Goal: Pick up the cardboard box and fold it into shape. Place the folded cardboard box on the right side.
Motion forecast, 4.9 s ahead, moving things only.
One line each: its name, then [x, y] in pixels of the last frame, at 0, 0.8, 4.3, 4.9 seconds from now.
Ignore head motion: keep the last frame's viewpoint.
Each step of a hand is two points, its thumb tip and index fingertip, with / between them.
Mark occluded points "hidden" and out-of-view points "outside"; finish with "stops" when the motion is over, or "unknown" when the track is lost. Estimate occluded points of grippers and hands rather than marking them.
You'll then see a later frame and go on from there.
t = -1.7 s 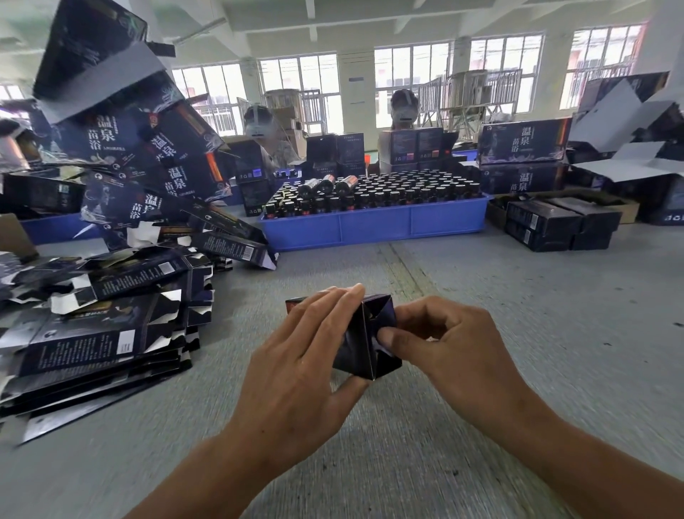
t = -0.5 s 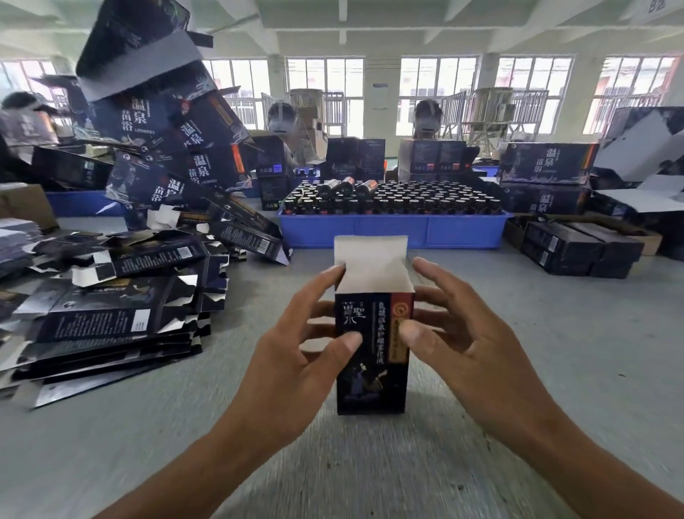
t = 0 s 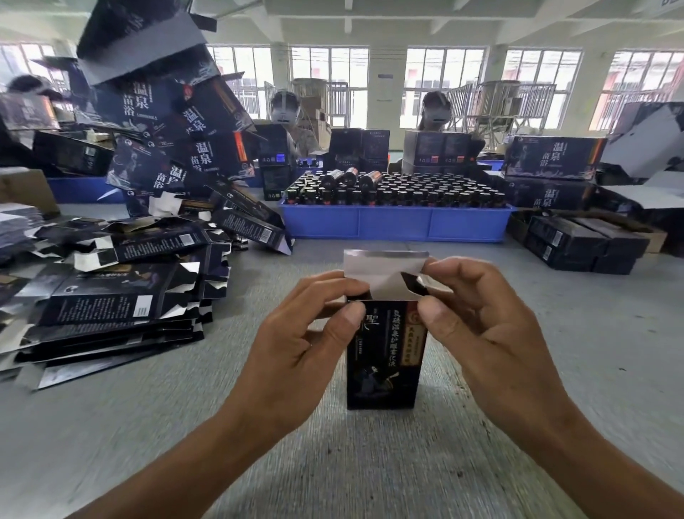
black printed cardboard box: [384, 345] [386, 348] [520, 252] [520, 252]
left hand: [355, 307]/[369, 286] [358, 307]/[352, 270] [296, 267]/[311, 239] [282, 242]/[284, 220]
right hand: [429, 310]/[423, 275] [432, 298]/[420, 287] [426, 294]/[433, 300] [424, 284]/[423, 279]

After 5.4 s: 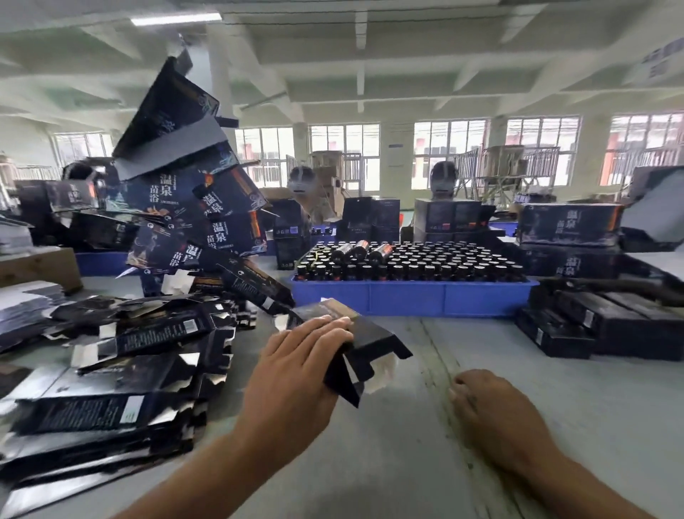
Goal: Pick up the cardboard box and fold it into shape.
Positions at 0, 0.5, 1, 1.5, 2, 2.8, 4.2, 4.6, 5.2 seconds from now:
black printed cardboard box: [347, 342] [335, 386] [356, 437] [364, 453] [373, 463] [362, 456] [371, 466] [377, 465] [358, 425]
left hand: [342, 388]/[351, 337] [337, 433]/[347, 376] [392, 511]/[360, 405] [394, 512]/[383, 394] [392, 513]/[401, 428] [385, 499]/[376, 425] [401, 515]/[381, 382] [406, 508]/[382, 378] [324, 394]/[300, 331]
right hand: [454, 386]/[451, 380] [400, 412]/[379, 403] [419, 439]/[404, 403] [417, 415]/[410, 423] [432, 408]/[406, 417] [407, 433]/[406, 375] [397, 446]/[400, 434] [402, 437]/[402, 420] [401, 511]/[394, 435]

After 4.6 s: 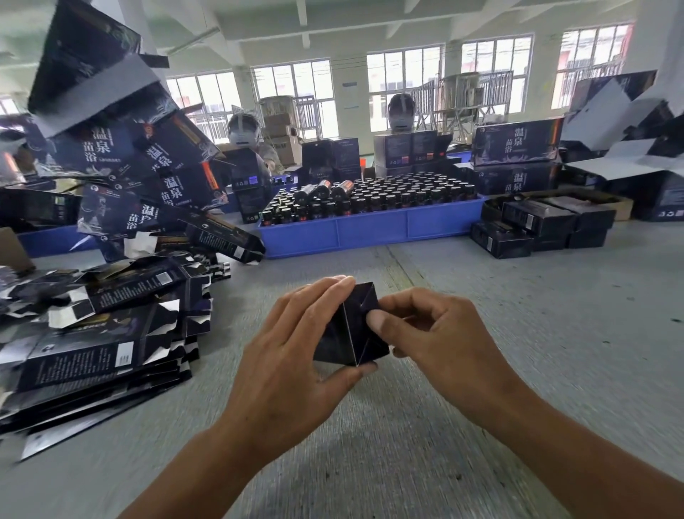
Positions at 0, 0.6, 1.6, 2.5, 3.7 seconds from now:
black printed cardboard box: [346, 326] [331, 308] [354, 353] stops
left hand: [376, 363]/[347, 272] [298, 293]/[269, 249] [322, 304]/[339, 287] [327, 305]/[310, 269] [318, 308]/[339, 288]
right hand: [369, 316]/[368, 305] [374, 370]/[365, 323] [379, 309]/[387, 253] [384, 300]/[369, 281] [380, 309]/[362, 287]

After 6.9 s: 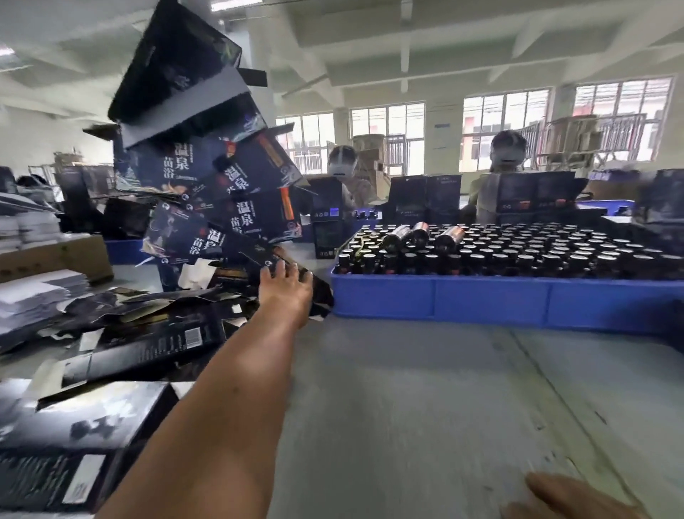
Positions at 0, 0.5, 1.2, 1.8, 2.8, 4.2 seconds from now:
black printed cardboard box: [286, 273] [292, 285] [412, 279] hidden outside hidden
left hand: [292, 304]/[304, 267] [296, 301]/[309, 272] [414, 283]/[430, 203] unknown

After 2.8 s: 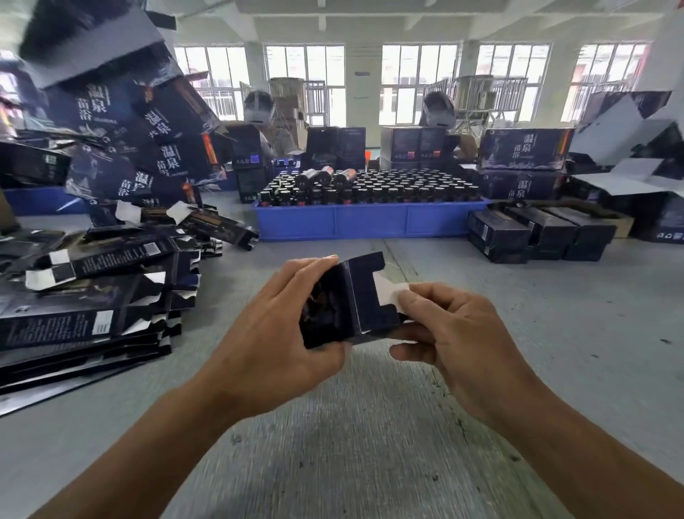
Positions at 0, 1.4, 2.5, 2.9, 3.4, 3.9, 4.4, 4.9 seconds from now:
black printed cardboard box: [347, 302] [342, 304] [361, 313] [366, 316] [331, 298] [344, 306] [373, 336] [370, 338]
left hand: [353, 351]/[340, 258] [338, 346]/[358, 279] [370, 351]/[357, 255] [378, 353]/[365, 257] [350, 356]/[393, 276] [319, 277]/[287, 226] [359, 320]/[357, 273] [342, 289]/[356, 278]
right hand: [399, 295]/[387, 296] [386, 304]/[370, 284] [385, 302]/[382, 295] [387, 305]/[385, 303] [369, 319]/[388, 266] [363, 363]/[361, 319] [407, 295]/[398, 246] [410, 290]/[416, 254]

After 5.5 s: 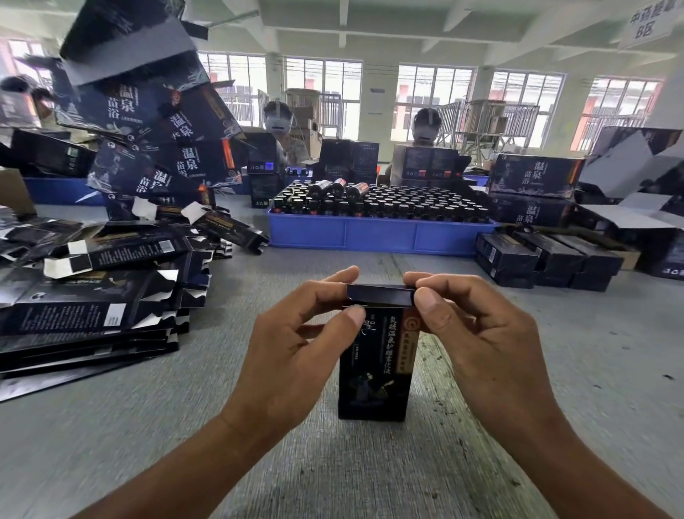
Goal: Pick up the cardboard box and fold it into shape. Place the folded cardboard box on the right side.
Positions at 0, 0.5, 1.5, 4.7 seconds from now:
black printed cardboard box: [377, 354] [375, 354] [361, 320] hidden
left hand: [356, 309]/[364, 297] [352, 300]/[365, 270] [328, 300]/[318, 275] [258, 250]/[259, 242]
right hand: [427, 299]/[416, 288] [417, 308]/[410, 297] [365, 373]/[374, 320] unknown

